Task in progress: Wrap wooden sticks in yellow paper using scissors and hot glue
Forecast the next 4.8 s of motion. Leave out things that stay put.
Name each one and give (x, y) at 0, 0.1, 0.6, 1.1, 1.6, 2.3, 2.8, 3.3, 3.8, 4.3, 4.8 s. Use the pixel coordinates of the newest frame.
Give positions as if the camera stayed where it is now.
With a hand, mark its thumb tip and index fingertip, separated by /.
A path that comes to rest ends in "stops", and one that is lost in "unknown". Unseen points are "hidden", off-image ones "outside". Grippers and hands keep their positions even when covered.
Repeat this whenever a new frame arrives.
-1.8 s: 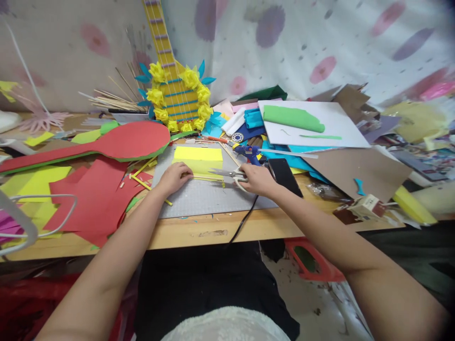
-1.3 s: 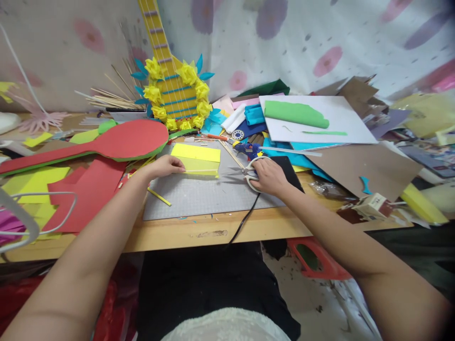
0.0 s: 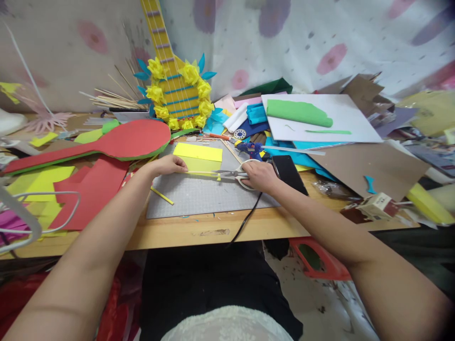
white-handled scissors: (235, 174) (236, 174) (225, 148) (207, 139) (213, 137) stops
left hand: (189, 172)/(186, 172) (188, 172)/(187, 172) (189, 175)/(187, 175) (186, 173)/(185, 174) (189, 153)/(192, 153) (189, 153)/(191, 149) (204, 170)/(203, 169) (201, 172)/(203, 174) (200, 173)/(204, 177) (209, 175)/(206, 170) (205, 170)/(205, 172)
right hand: (242, 178)/(245, 172) (242, 178)/(245, 172) (222, 157)/(230, 152) (213, 144)/(212, 140) (215, 150)/(211, 150) (217, 143)/(213, 141) (216, 164)/(215, 165) (223, 169)/(222, 170) (224, 170)/(222, 173) (222, 168)/(221, 169) (219, 168)/(218, 168)

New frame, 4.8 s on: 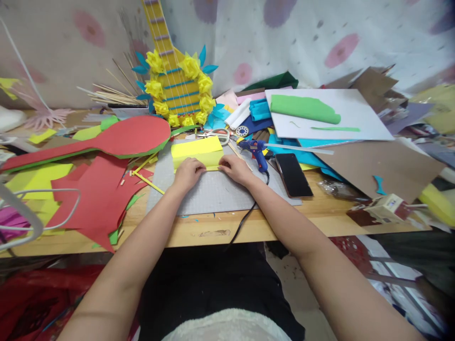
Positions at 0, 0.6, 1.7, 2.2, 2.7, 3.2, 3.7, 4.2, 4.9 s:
blue hot glue gun: (255, 149) (255, 149) (262, 137) (209, 164) (203, 162) (210, 161) (223, 159) (223, 160) (214, 159)
left hand: (205, 169)/(205, 170) (206, 169)/(205, 163) (192, 171)/(191, 173) (185, 170)/(178, 164) (185, 172)/(179, 164) (186, 173)/(178, 164) stops
right hand: (220, 167)/(219, 166) (216, 167)/(216, 164) (253, 146)/(251, 150) (203, 173)/(213, 176) (198, 173)/(207, 174) (205, 171)/(214, 171) (218, 168)/(228, 169) (218, 169)/(226, 170) (210, 168)/(218, 169)

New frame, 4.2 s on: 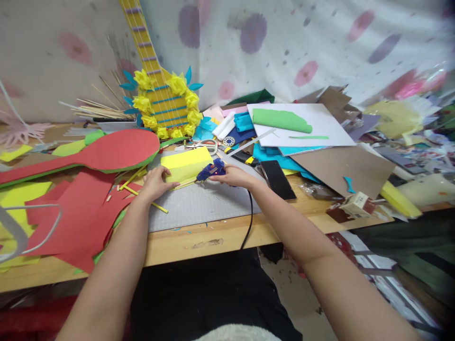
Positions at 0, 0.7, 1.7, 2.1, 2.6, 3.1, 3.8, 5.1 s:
blue hot glue gun: (213, 170) (204, 169) (215, 167) (214, 175) (216, 173) (227, 171) (234, 168) (241, 155)
left hand: (178, 183)/(170, 176) (180, 182)/(169, 175) (188, 180)/(186, 180) stops
right hand: (208, 179)/(216, 179) (201, 179)/(209, 178) (211, 175)/(217, 176) (211, 182)/(218, 183) (213, 181)/(218, 181) (223, 178)/(228, 178) (230, 175)/(232, 172) (234, 159)/(239, 162)

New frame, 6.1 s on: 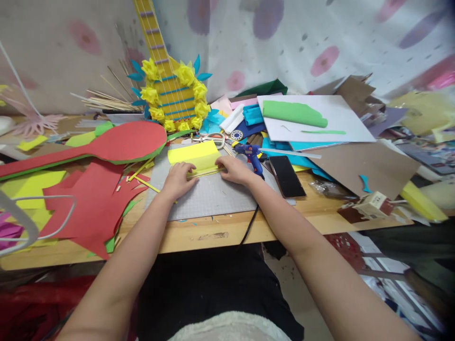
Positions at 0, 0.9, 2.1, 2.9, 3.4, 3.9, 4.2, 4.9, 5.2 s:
left hand: (198, 179)/(196, 171) (205, 177)/(200, 177) (202, 168)/(196, 168) (210, 188)/(204, 173) (174, 169)/(172, 164) (202, 177)/(203, 177) stops
right hand: (223, 172)/(216, 167) (217, 171)/(215, 165) (215, 174)/(210, 170) (213, 174)/(210, 169) (213, 175)/(211, 171) (212, 175)/(211, 172) (214, 174)/(211, 171) (220, 173)/(214, 166) (219, 173)/(214, 167)

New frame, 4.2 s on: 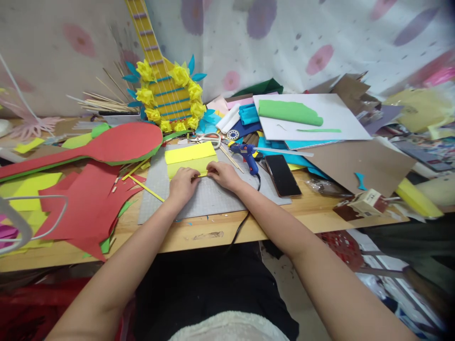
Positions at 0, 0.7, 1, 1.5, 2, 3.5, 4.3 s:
left hand: (199, 178)/(200, 177) (197, 175)/(198, 174) (198, 176)/(198, 175) (198, 182)/(201, 177) (199, 178)/(201, 176) (189, 167)/(190, 171) (185, 165)/(185, 167)
right hand: (210, 174)/(207, 171) (216, 173)/(210, 166) (215, 173)/(210, 167) (215, 171)/(211, 169) (213, 171)/(208, 170) (196, 171)/(196, 173) (218, 153)/(216, 151)

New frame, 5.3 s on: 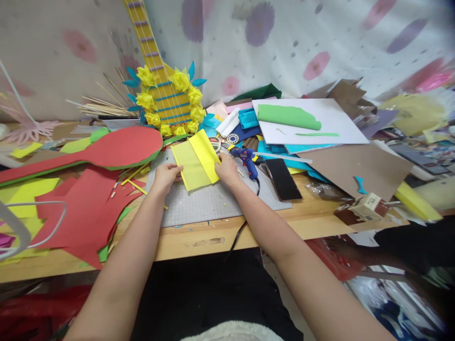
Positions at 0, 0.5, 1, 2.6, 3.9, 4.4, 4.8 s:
yellow paper sheet: (196, 161) (195, 165) (194, 166) (185, 164) (185, 159) (185, 147) (183, 145)
white-handled scissors: (215, 145) (215, 145) (215, 145) (211, 149) hidden (210, 123) (207, 119)
left hand: (184, 168)/(183, 167) (185, 169)/(184, 168) (184, 170)/(182, 168) (175, 166)/(172, 165) (175, 165)/(175, 163) stops
right hand: (219, 163)/(215, 159) (218, 166)/(214, 161) (217, 165)/(213, 159) (206, 155)/(211, 159) unknown

